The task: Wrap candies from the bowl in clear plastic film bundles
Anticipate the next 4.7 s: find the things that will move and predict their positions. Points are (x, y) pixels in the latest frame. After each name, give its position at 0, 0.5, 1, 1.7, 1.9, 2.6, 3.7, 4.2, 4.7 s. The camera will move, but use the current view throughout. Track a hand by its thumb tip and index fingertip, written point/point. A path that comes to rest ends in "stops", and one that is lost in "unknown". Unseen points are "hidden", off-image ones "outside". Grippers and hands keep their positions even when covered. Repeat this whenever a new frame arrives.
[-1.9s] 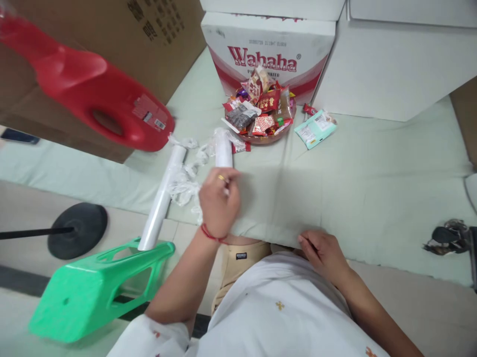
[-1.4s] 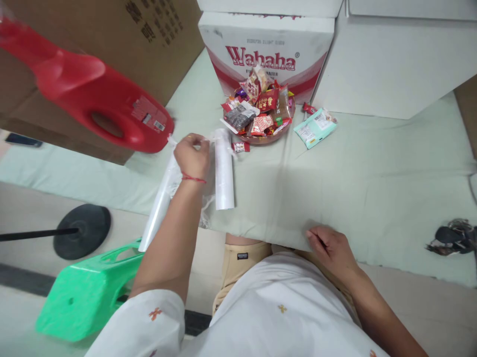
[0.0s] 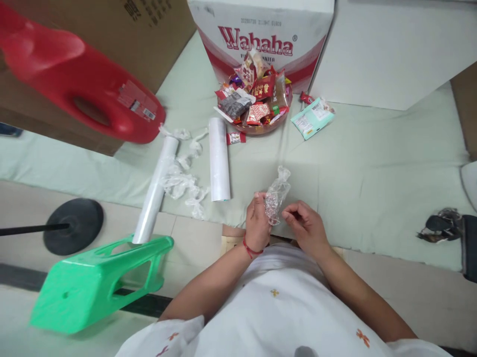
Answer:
clear plastic film sheet: (277, 194) (279, 194) (286, 198) (299, 200) (297, 191) (289, 203) (291, 195) (301, 184) (306, 182)
right hand: (282, 214)/(281, 219) (287, 207)/(286, 211) (309, 201)/(308, 203) (296, 212)/(294, 204) (293, 197)/(292, 200) (309, 192)/(307, 199) (319, 167)/(317, 177) (314, 161)/(314, 160) (329, 186)/(331, 190)

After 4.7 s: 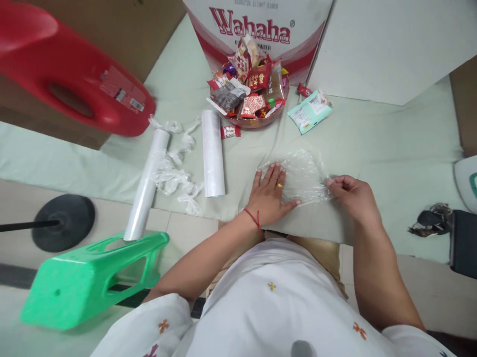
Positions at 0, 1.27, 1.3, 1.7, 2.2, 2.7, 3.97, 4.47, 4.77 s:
clear plastic film sheet: (302, 178) (297, 185) (297, 185) (292, 182) (290, 184) (294, 186) (293, 180) (290, 182) (289, 180)
left hand: (297, 202)/(286, 171) (272, 199)/(280, 175) (272, 199)/(280, 175) (250, 194)/(262, 171) (267, 206)/(266, 208) (301, 219)/(285, 190) (255, 165)/(254, 166) (253, 165)/(253, 165) unknown
right hand: (325, 182)/(327, 186) (282, 234)/(273, 231) (282, 232)/(274, 226) (288, 211)/(286, 188) (290, 211)/(287, 190) (298, 201)/(284, 181) (278, 207)/(271, 206) (278, 216)/(273, 214) (280, 204)/(275, 202)

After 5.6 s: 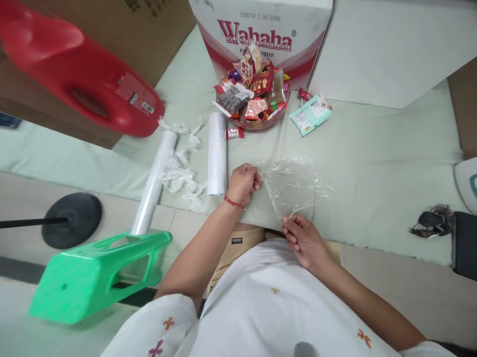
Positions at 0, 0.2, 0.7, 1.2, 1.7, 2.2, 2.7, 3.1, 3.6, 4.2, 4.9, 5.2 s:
black snack packet with white edges: (234, 99) (234, 99) (234, 99) (234, 99) (228, 99) (224, 86) (309, 68) (267, 78) (253, 104) (284, 186) (278, 181) (275, 173)
left hand: (257, 169)/(255, 170) (251, 179)/(244, 169) (291, 190)/(281, 168) (290, 194)/(282, 169) (290, 193)/(281, 170) (290, 193)/(281, 170) (288, 192)/(282, 169) (288, 191)/(281, 170) (286, 190)/(281, 169) (262, 186)/(257, 154) (254, 186)/(261, 159) (252, 192)/(262, 183)
right hand: (283, 218)/(290, 226) (280, 216)/(288, 225) (273, 238)/(281, 245) (234, 110)/(236, 102) (229, 107)/(228, 92) (236, 72)/(232, 81) (316, 46)/(321, 49) (270, 54)/(269, 52) (239, 92)/(249, 93) (265, 179)/(274, 184) (290, 201)/(276, 182) (308, 115)/(307, 117)

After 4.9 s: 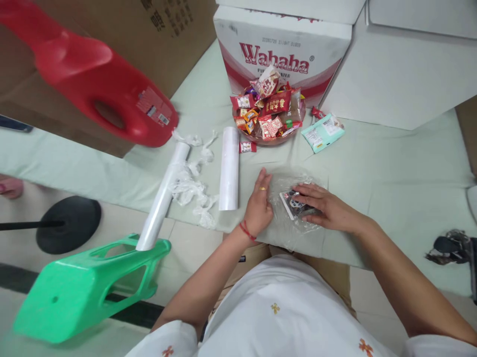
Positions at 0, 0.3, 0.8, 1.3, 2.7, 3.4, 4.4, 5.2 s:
brown snack packet with red ends: (294, 107) (294, 107) (317, 96) (300, 203) (296, 204) (299, 202) (296, 208) (295, 202)
left hand: (265, 202)/(274, 175) (265, 210)/(276, 202) (271, 209)/(277, 204) (268, 212)/(276, 204) (281, 201)/(282, 183) (260, 237)/(278, 226) (298, 225)/(300, 210) (293, 211)/(291, 210)
right hand: (302, 220)/(289, 200) (324, 136)/(323, 137) (321, 91)/(330, 97) (297, 194)/(294, 193) (306, 199)/(295, 197) (336, 224)/(330, 214) (304, 199)/(300, 201) (305, 200)/(301, 200)

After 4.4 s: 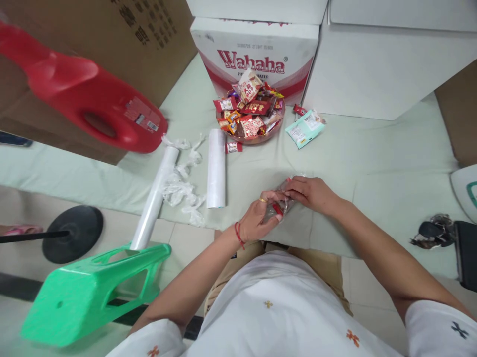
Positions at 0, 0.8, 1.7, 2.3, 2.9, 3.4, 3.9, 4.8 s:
clear plastic film sheet: (282, 200) (280, 196) (281, 199) (277, 199) (291, 188) (291, 190) (294, 188) (295, 188)
brown snack packet with red ends: (281, 201) (280, 196) (281, 199) (279, 198) (287, 190) (287, 192) (289, 191) (290, 190)
left hand: (280, 217)/(281, 203) (276, 204)/(276, 203) (276, 200)/(277, 211) (263, 196)/(263, 200) (272, 203)/(287, 192) stops
right hand: (287, 193)/(285, 195) (288, 193)/(286, 194) (286, 188)/(287, 190) (285, 189)/(286, 192) (308, 168)/(309, 171) (303, 193)/(308, 193) (311, 171)/(314, 174) (309, 183)/(302, 173)

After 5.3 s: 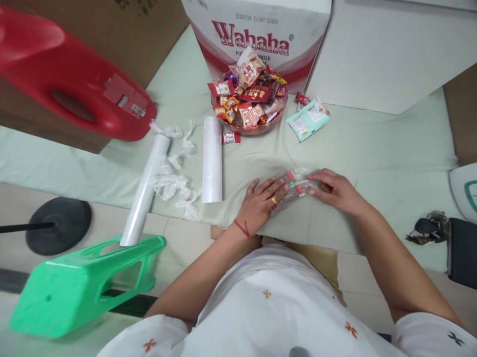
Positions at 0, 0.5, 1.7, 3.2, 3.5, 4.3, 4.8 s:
clear plastic film sheet: (295, 184) (295, 185) (294, 184) (283, 193) (283, 194) (284, 192) (281, 195)
brown snack packet with red ends: (291, 186) (291, 187) (291, 186) (283, 193) stops
left hand: (272, 199)/(288, 189) (273, 199)/(288, 189) (276, 200)/(290, 189) (265, 207)/(271, 207) (270, 209)/(275, 209) (281, 200)/(282, 180) (279, 197)/(281, 195)
right hand: (311, 191)/(308, 182) (308, 190)/(307, 189) (308, 173)/(311, 166) (280, 226)/(275, 212) (282, 212)/(281, 213) (284, 206)/(298, 179) (287, 189)/(277, 186)

